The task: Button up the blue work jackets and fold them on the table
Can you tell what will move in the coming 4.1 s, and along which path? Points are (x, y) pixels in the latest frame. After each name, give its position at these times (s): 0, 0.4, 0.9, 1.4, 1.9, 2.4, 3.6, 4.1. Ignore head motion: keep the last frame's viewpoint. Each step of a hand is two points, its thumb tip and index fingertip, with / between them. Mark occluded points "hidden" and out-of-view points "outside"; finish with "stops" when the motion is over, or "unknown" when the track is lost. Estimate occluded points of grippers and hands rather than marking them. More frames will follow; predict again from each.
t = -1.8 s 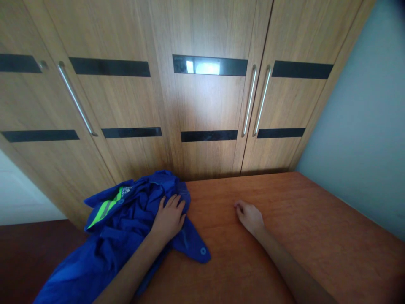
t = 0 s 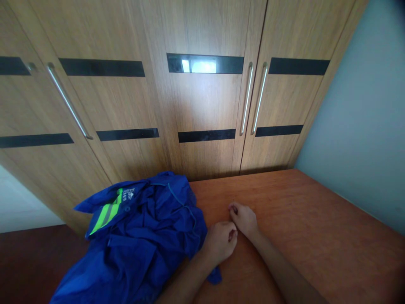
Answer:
left hand: (235, 234)/(236, 239) (222, 221)/(214, 199) (222, 223)/(211, 195) (218, 226)/(213, 197) (217, 227)/(213, 197) (215, 206)/(214, 197) (220, 222)/(214, 198) (215, 207)/(215, 198)
right hand: (233, 209)/(229, 209) (232, 213)/(230, 196) (232, 217)/(229, 193) (235, 218)/(228, 195) (234, 217)/(230, 195) (236, 202)/(229, 193) (232, 220)/(225, 197) (233, 204)/(228, 193)

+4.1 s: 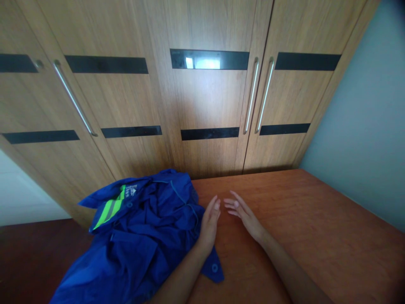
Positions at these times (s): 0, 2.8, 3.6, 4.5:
blue work jacket with neon reflective stripes: (140, 237) (182, 248) (217, 265) (223, 257)
left hand: (217, 205)/(217, 197) (166, 164)/(165, 156) (222, 246)/(232, 239) (186, 221)/(190, 210)

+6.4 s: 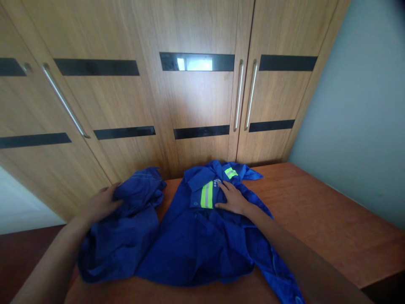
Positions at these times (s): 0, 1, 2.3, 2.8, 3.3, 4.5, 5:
blue work jacket with neon reflective stripes: (212, 232) (210, 227) (211, 230) (210, 231) (212, 231) (227, 233) (246, 238)
left hand: (124, 195)/(125, 183) (173, 167)/(175, 162) unknown
right hand: (218, 205)/(219, 184) (235, 163)/(233, 161) (222, 153)/(220, 147) (214, 159)/(216, 155) (247, 186)/(249, 180) (304, 187)/(292, 191) (355, 181)/(357, 184)

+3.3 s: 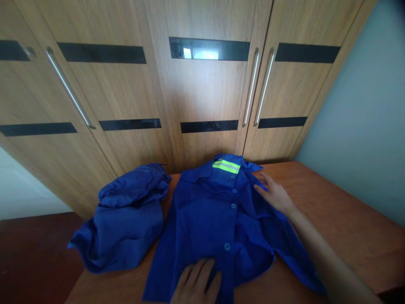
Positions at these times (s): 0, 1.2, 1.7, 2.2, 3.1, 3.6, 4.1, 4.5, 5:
blue work jacket with neon reflective stripes: (218, 228) (235, 232) (255, 237) (241, 234) (237, 228) (238, 228) (236, 225) stops
left hand: (211, 284)/(220, 272) (219, 298)/outside (188, 237)/(194, 238) outside/(257, 292) (219, 165)/(215, 163) (187, 145)/(186, 143) (191, 163)/(192, 159) (215, 178)/(211, 172) (208, 172)/(209, 172)
right hand: (255, 184)/(256, 178) (317, 188)/(303, 191) (372, 183)/(375, 187) (281, 283)/(258, 258) (250, 159)/(249, 160) (274, 150)/(273, 148) (274, 180)/(278, 184) (239, 180)/(247, 182) (237, 158)/(233, 157)

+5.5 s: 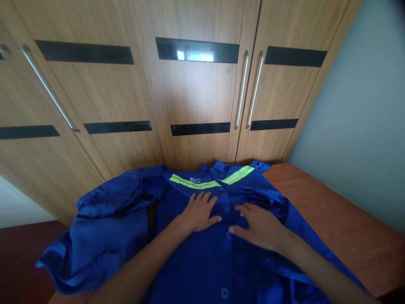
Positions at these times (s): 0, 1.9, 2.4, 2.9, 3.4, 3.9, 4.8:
right hand: (233, 226)/(233, 209) (236, 254)/(233, 264) (235, 244)/(231, 248) (232, 244)/(227, 246) (231, 246)/(227, 250) (229, 261)/(224, 248) (230, 266)/(225, 267)

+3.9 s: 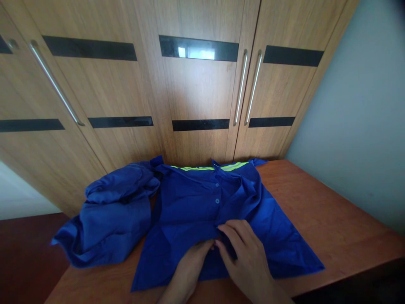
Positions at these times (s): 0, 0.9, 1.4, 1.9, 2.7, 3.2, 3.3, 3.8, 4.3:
right hand: (224, 241)/(220, 230) (224, 245)/(220, 245) (240, 262)/(233, 262) (234, 237)/(232, 238) (238, 223)/(239, 210) (233, 221)/(230, 215) (233, 223)/(230, 217) (240, 231)/(233, 221) (229, 224)/(232, 219)

